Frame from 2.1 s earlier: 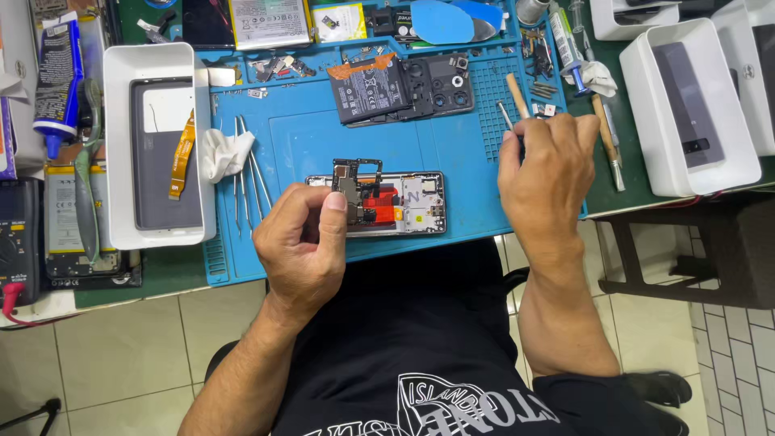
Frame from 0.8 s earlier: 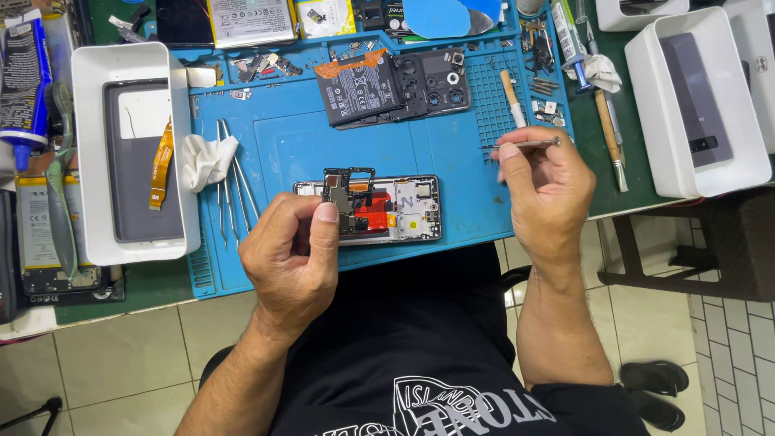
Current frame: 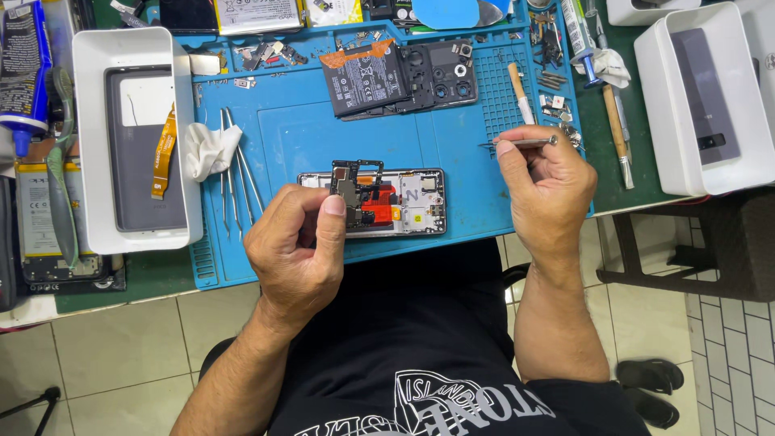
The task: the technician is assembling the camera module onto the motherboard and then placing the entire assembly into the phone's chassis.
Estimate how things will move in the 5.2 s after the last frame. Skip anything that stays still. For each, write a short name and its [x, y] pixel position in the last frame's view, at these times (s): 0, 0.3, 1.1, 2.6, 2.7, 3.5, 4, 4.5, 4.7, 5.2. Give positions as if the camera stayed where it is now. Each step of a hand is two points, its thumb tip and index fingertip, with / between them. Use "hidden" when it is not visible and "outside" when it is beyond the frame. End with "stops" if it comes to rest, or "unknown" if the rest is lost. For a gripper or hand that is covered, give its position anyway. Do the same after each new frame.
thin metal screwdriver: [522, 143] [522, 143] [555, 131] [535, 126] [528, 132] [519, 134] [522, 135] stops
right hand: [504, 141]/[503, 137] [504, 141]/[503, 137] [541, 127]/[528, 124] [519, 125]/[518, 120] [513, 131]/[512, 127] stops

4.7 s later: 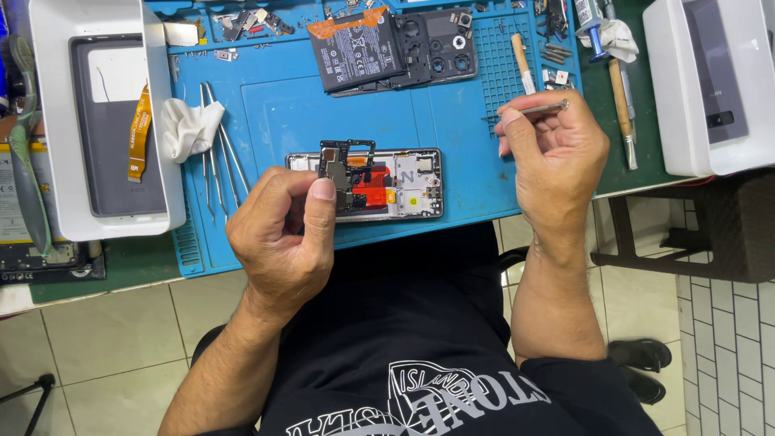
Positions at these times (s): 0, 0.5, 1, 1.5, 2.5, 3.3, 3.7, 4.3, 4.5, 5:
thin metal screwdriver: [528, 111] [528, 111] [533, 111] [530, 112] [531, 109] [539, 105] [544, 101] [525, 88] [511, 79] [508, 81]
right hand: [509, 106]/[513, 107] [509, 105]/[513, 106] [515, 106]/[520, 107] [513, 108]/[517, 109] [511, 106]/[515, 105] [517, 102]/[520, 103] [526, 99]/[527, 97] [515, 94]/[522, 79] [512, 86]/[518, 75] [514, 84]/[523, 68]

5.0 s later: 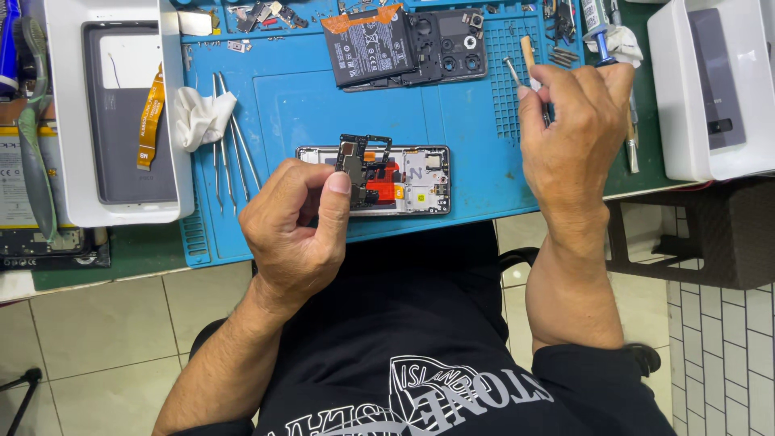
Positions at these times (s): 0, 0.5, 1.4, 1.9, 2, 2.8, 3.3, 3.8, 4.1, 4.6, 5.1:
phone motherboard: [358, 168] [358, 167] [374, 178] [379, 177] [379, 177] [377, 169] [378, 162] [380, 161] [368, 147] [372, 136] [362, 129]
left hand: [339, 175]/[338, 187] [338, 175]/[339, 189] [356, 178]/[358, 198] [359, 176]/[358, 197] [362, 176]/[361, 197] [361, 164]/[364, 187] [359, 157]/[365, 180] [359, 154]/[368, 177] [347, 153]/[359, 167] [353, 154]/[360, 136] [345, 142]/[355, 146]
right hand: [523, 84]/[533, 69] [506, 120]/[500, 110] [389, 172]/[377, 139] [387, 178]/[381, 144] [385, 179]/[380, 142] [397, 163]/[378, 126] [399, 164]/[382, 125] [405, 157]/[386, 120] [452, 124]/[442, 93] [506, 91]/[498, 64] [498, 33]/[493, 26]

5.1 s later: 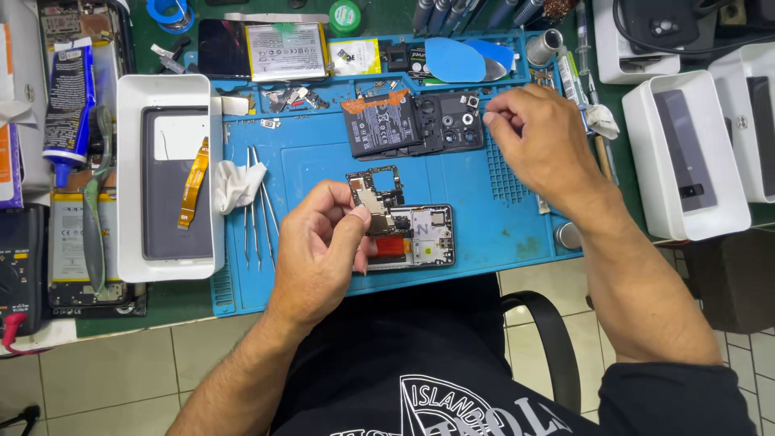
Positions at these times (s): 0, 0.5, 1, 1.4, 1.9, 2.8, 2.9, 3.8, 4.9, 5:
phone motherboard: [377, 200] [369, 187] [369, 191] [380, 207] [376, 238] [378, 233] [379, 233] [390, 238] [386, 230] [387, 230]
small black camera module: [465, 99] [465, 99] [465, 99] [470, 161] [437, 207] [440, 217] [440, 217] [432, 201] stops
left hand: [362, 211]/[369, 213] [356, 196]/[361, 200] [356, 197]/[354, 208] [368, 218]/[370, 207] [373, 248]/[356, 207] [363, 242]/[359, 202] [364, 242]/[361, 202] [371, 248]/[371, 208] [368, 239]/[370, 201] [367, 239]/[371, 202]
right hand: [492, 114]/[487, 108] [481, 111]/[482, 112] [482, 115]/[485, 119] [475, 155]/[481, 158] [436, 217]/[437, 188] [440, 224]/[430, 201] [439, 224]/[430, 200] [433, 210]/[427, 183] [438, 212]/[433, 196] [438, 212]/[433, 196]

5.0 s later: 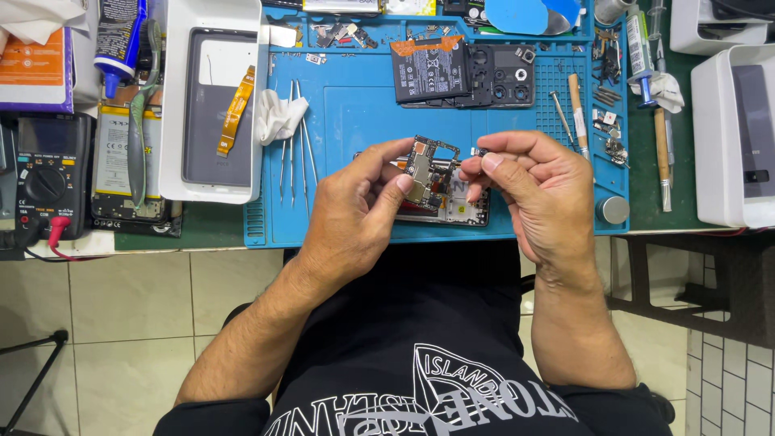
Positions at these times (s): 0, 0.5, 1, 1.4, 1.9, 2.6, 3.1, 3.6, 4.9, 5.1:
phone motherboard: [429, 172] [429, 170] [436, 145] [448, 144] [460, 156] [468, 164] [475, 170] [471, 170] [467, 173] [464, 173]
small black camera module: [480, 153] [478, 151] [468, 165] [456, 168] [473, 173] [475, 178] [451, 182] [448, 183] [442, 186] [439, 187]
left hand: [407, 179]/[415, 141] [413, 179]/[418, 143] [433, 164]/[419, 167] [447, 170]/[440, 164] [424, 152]/[435, 147] [438, 168]/[450, 160] [445, 173]/[455, 164] [441, 173]/[453, 167] [433, 178]/[442, 162] [428, 181]/[437, 166]
right hand: [485, 158]/[480, 143] [481, 156]/[479, 142] [468, 175]/[480, 159] [463, 171]/[469, 158] [476, 172]/[479, 157] [477, 179]/[482, 162] [454, 190]/[459, 175] [452, 193]/[459, 175] [459, 191]/[479, 137] [475, 192]/[499, 121]

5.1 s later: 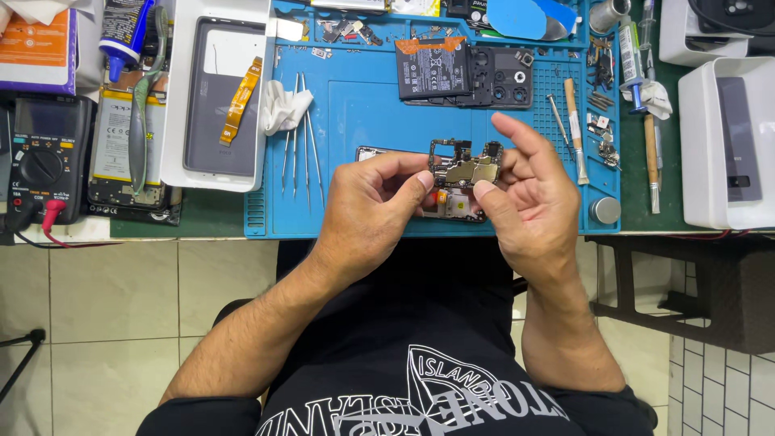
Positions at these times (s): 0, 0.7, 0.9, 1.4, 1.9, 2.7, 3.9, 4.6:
phone motherboard: [465, 167] [460, 168] [469, 163] [472, 164] [463, 169] [467, 163] [435, 142] [426, 142]
small black camera module: [440, 180] [434, 181] [442, 177] [445, 176] [437, 181] [441, 173] [423, 119] [417, 118]
left hand: [429, 174]/[439, 160] [424, 175]/[435, 167] [428, 171]/[441, 164] [433, 171]/[433, 178] [425, 177]/[425, 188] [427, 167]/[432, 175] [424, 135]/[428, 145] [417, 133]/[423, 144]
right hand: [476, 186]/[500, 117] [470, 176]/[475, 133] [478, 171]/[484, 131] [484, 171]/[491, 132] [475, 177]/[480, 134] [477, 174]/[487, 129] [539, 65]/[543, 50] [525, 58]/[534, 54]

